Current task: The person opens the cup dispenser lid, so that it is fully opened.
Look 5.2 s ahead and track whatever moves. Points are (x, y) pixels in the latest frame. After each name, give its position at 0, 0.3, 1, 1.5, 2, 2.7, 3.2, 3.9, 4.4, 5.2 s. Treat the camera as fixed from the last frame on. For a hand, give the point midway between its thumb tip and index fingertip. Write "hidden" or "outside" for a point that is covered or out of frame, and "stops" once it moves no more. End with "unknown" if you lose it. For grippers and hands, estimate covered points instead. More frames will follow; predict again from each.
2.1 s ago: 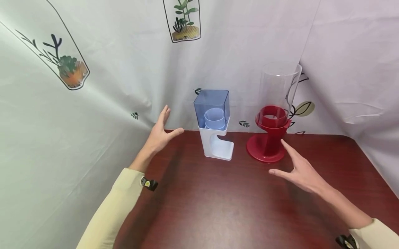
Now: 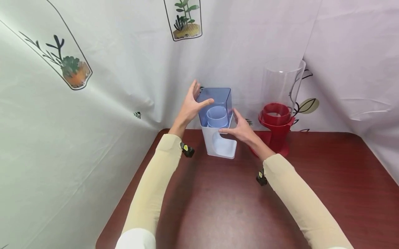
translucent blue square dispenser lid: (215, 107) (215, 107) (215, 107) (215, 107) (216, 108) (217, 111) (219, 114) (223, 119) (228, 124) (238, 132)
white cup dispenser base: (218, 138) (218, 138) (218, 137) (218, 137) (219, 138) (220, 141) (222, 145) (226, 151) (230, 155) (239, 165)
left hand: (201, 88) (204, 92) (207, 94) (207, 94) (207, 95) (208, 97) (210, 100) (214, 106) (220, 111) (230, 120)

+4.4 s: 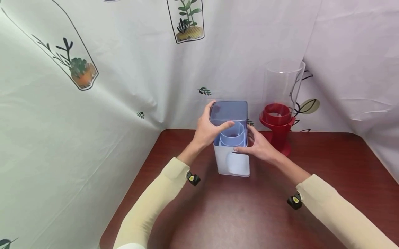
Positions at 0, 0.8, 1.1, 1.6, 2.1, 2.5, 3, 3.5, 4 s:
translucent blue square dispenser lid: (229, 123) (239, 131) (244, 136) (249, 140) (252, 144) stops
white cup dispenser base: (231, 154) (240, 163) (243, 167) (248, 172) (250, 175) stops
left hand: (221, 111) (231, 120) (235, 124) (240, 129) (243, 133) (242, 132) (246, 124) (250, 134) (251, 132)
right hand: (237, 136) (247, 147) (251, 150) (256, 156) (258, 160) stops

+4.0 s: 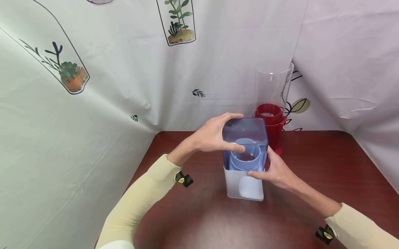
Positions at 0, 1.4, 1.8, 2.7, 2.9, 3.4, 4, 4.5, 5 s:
translucent blue square dispenser lid: (245, 144) (245, 143) (244, 143) (241, 141) (240, 139) (239, 138) (232, 139) (222, 149) (205, 160)
white cup dispenser base: (244, 176) (244, 175) (244, 175) (244, 175) (244, 175) (244, 175) (243, 175) (242, 172) (237, 162)
left hand: (242, 132) (242, 133) (241, 131) (238, 128) (237, 126) (236, 126) (229, 129) (217, 141) (198, 153)
right hand: (250, 159) (249, 159) (249, 159) (248, 160) (248, 159) (248, 160) (249, 159) (247, 155) (237, 148)

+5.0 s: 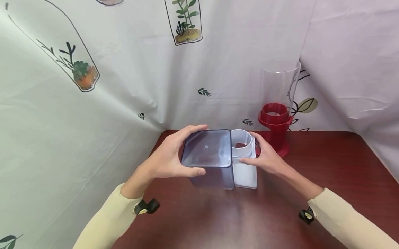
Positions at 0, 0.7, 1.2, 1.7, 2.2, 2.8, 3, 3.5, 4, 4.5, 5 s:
translucent blue square dispenser lid: (209, 158) (193, 175) (188, 181) (189, 179) (191, 174) (192, 169) (193, 167) (195, 165) (205, 170) stops
white cup dispenser base: (242, 161) (224, 151) (214, 145) (207, 141) (204, 138) (200, 136) stops
left hand: (204, 151) (188, 169) (182, 174) (183, 176) (184, 171) (182, 165) (182, 163) (180, 162) (172, 143) (164, 113) (185, 78)
right hand: (242, 147) (226, 137) (217, 131) (210, 127) (207, 125) (203, 122) (201, 122) (206, 123) (221, 127) (247, 135) (272, 137)

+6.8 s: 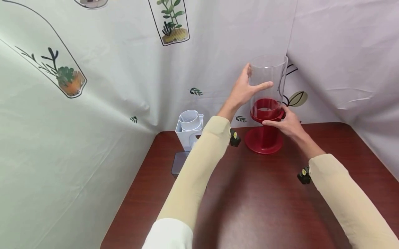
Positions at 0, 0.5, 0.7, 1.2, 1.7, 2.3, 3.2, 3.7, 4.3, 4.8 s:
left hand: (259, 70) (261, 70) (261, 71) (262, 73) (262, 75) (261, 77) (258, 66) (267, 61) stops

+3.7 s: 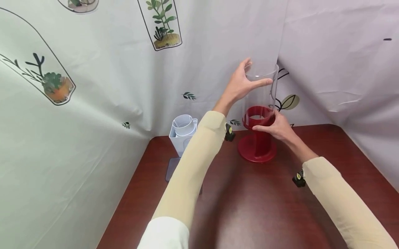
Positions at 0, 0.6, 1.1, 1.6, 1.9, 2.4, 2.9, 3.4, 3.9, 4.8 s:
clear cylindrical dispenser lid: (259, 94) (261, 94) (260, 93) (258, 92) (257, 91) (261, 87) (245, 83) (227, 86) (230, 101) (243, 119)
red cup dispenser base: (258, 135) (258, 135) (258, 135) (258, 135) (257, 135) (258, 135) (257, 136) (259, 142) (260, 147) (261, 157)
left hand: (259, 66) (262, 67) (261, 65) (258, 64) (255, 63) (261, 56) (239, 46) (226, 51) (231, 67) (244, 94)
right hand: (259, 117) (259, 119) (260, 120) (260, 120) (260, 121) (260, 120) (260, 121) (263, 127) (264, 133) (267, 142)

